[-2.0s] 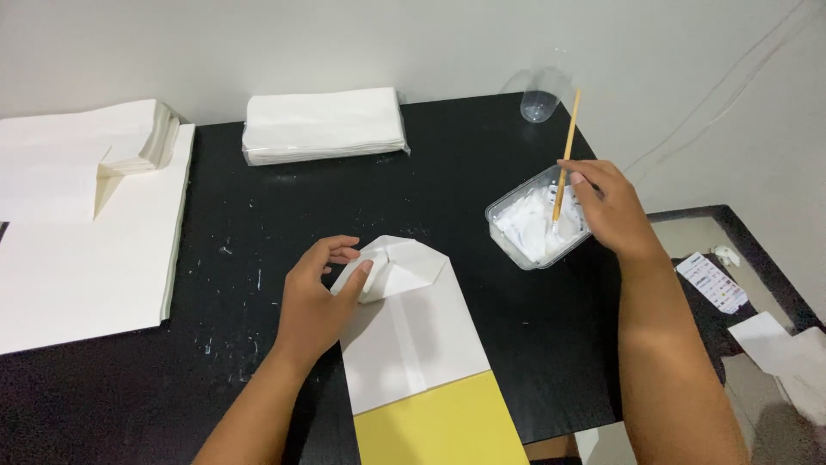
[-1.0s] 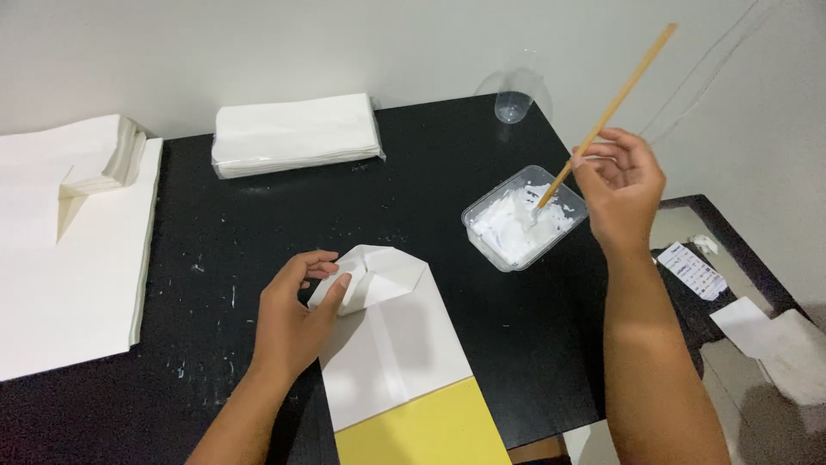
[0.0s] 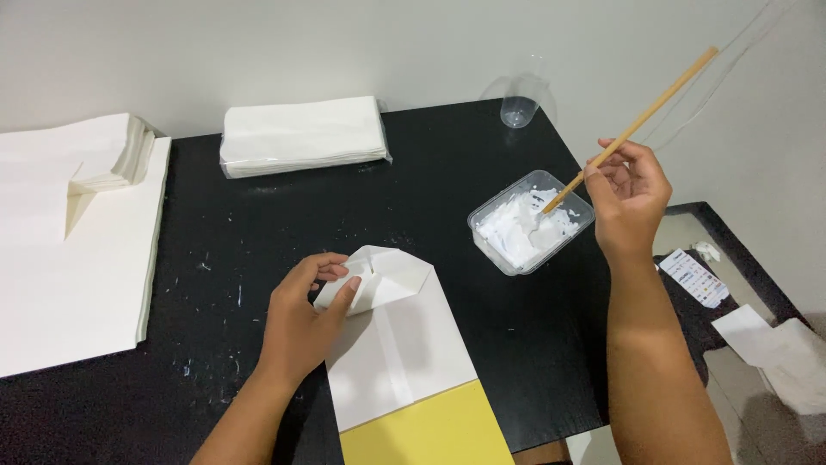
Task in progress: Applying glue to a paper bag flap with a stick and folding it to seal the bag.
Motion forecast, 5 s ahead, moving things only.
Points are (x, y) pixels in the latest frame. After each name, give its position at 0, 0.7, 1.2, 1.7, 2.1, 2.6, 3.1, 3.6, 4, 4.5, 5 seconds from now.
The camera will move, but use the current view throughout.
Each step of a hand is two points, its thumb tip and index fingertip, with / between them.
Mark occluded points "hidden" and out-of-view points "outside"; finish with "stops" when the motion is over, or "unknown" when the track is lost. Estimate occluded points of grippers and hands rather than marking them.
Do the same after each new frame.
right hand: (589, 168)/(601, 142) (584, 169)/(598, 144) (588, 167)/(603, 148) (580, 166)/(592, 148) (589, 166)/(600, 149) (600, 165)/(612, 141) (593, 167)/(602, 144) (586, 171)/(593, 147) (587, 170)/(588, 149) (584, 168)/(581, 156) (578, 171)/(575, 159)

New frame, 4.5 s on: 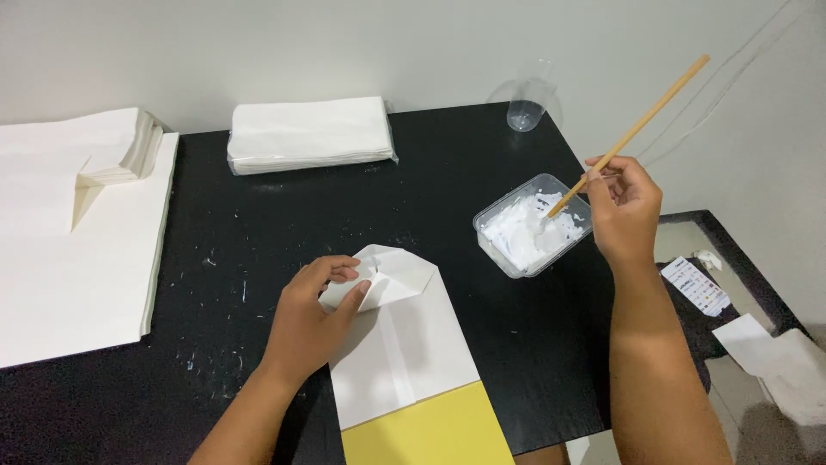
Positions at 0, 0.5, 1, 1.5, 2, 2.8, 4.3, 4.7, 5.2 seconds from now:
long wooden glue stick: (627, 138) (623, 135) (641, 131) (637, 130) (641, 129) (620, 134) stops
left hand: (365, 285)/(356, 269) (366, 286)/(357, 268) (366, 287)/(357, 268) (365, 288)/(357, 268) (365, 287)/(358, 270) (366, 288)/(359, 268) (374, 300)/(374, 278) (382, 314)/(382, 291) (375, 312)/(380, 284)

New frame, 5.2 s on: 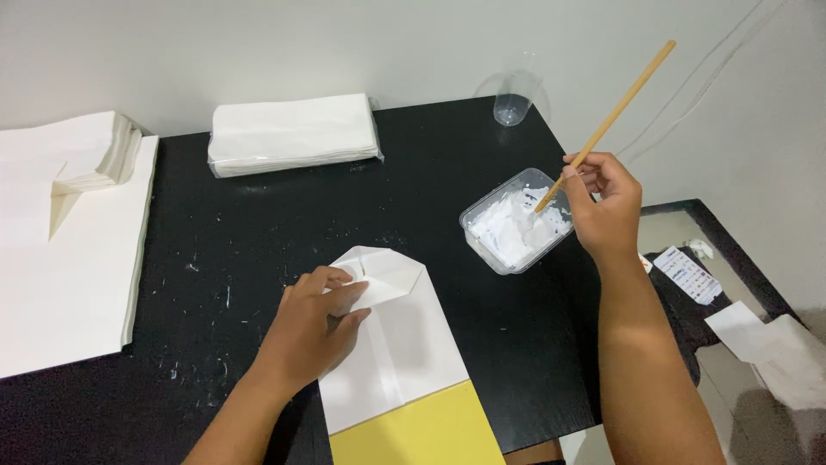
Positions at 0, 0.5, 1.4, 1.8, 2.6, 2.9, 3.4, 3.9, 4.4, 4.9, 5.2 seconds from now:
long wooden glue stick: (604, 127) (621, 124) (604, 127) (618, 125) (629, 124) (624, 126) (609, 127) (627, 124) (620, 126) (633, 125) (631, 124)
left hand: (361, 314)/(366, 285) (366, 320)/(376, 291) (379, 319)/(379, 287) (373, 316)/(369, 292) (359, 313)/(352, 310) (370, 317)/(349, 315) (379, 322)/(373, 295) (383, 328)/(379, 300) (394, 337)/(387, 292) (398, 336)/(387, 282) (395, 333)/(385, 284)
right hand: (567, 168)/(564, 161) (578, 165)/(578, 157) (572, 167)/(569, 160) (577, 166)/(577, 157) (583, 164)/(586, 157) (581, 165)/(582, 157) (574, 167)/(574, 161) (582, 163)/(583, 155) (576, 166)/(576, 156) (585, 163)/(586, 155) (584, 161)/(585, 154)

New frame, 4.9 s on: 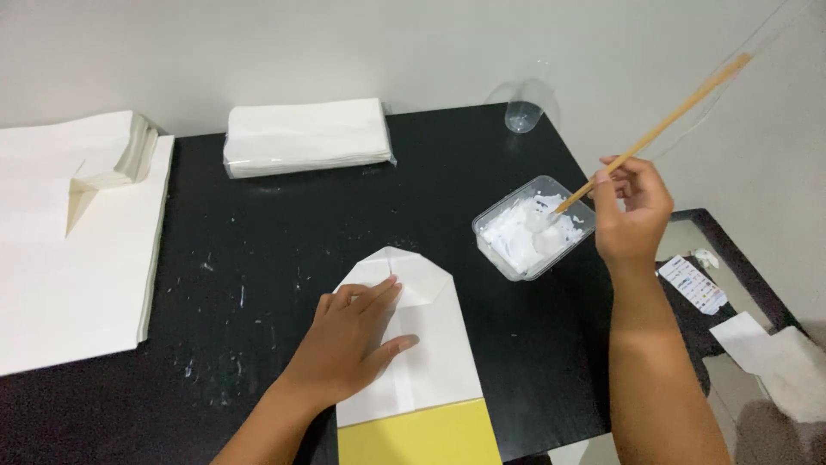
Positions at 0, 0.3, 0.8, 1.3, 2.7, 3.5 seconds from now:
long wooden glue stick: (652, 134) (649, 133) (630, 139) (636, 138) (636, 133) (618, 155)

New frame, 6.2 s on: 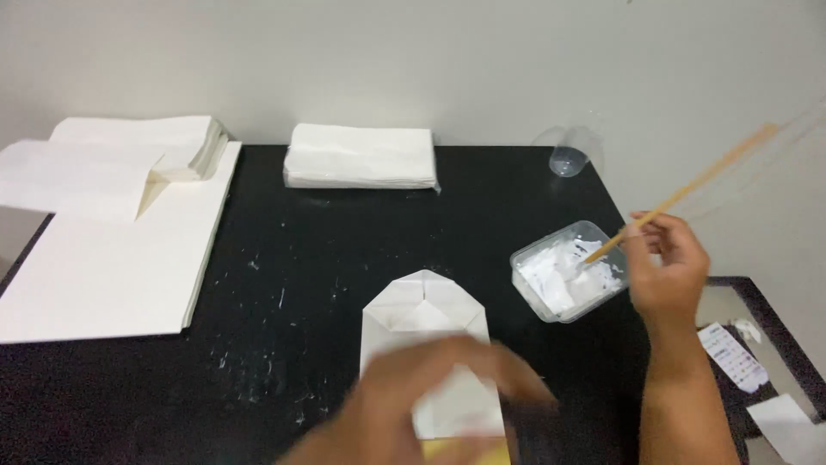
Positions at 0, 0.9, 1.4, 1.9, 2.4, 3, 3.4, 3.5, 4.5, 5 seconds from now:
long wooden glue stick: (680, 195) (687, 197) (710, 197) (674, 195) (703, 197) (707, 196) (686, 197) stops
left hand: (494, 386)/(506, 355) (430, 350)/(433, 308) (428, 350)/(429, 310) (428, 346)/(423, 305) (424, 342)/(422, 303) (425, 340)/(423, 309) (421, 337)/(422, 312) (414, 334)/(419, 313) (404, 329)/(413, 318) (402, 328)/(418, 312)
right hand: (631, 226)/(636, 217) (630, 225)/(636, 216) (649, 223)/(654, 213) (632, 226)/(639, 216) (644, 224)/(656, 215) (649, 222)/(657, 215) (638, 225)/(648, 217) stops

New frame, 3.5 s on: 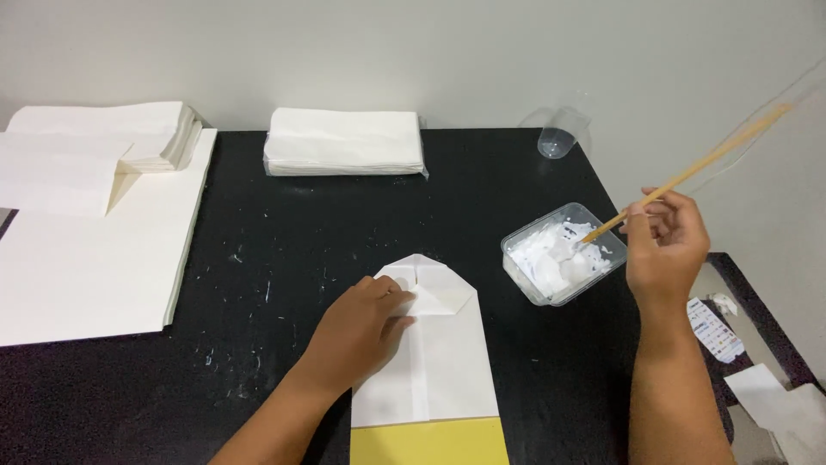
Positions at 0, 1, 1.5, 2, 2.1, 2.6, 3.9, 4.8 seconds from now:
left hand: (408, 322)/(412, 300) (397, 317)/(406, 306) (396, 317)/(411, 300) (394, 315)/(409, 299) (393, 314)/(408, 303) (397, 313)/(409, 302) (413, 326)/(415, 288) (419, 330)/(415, 285)

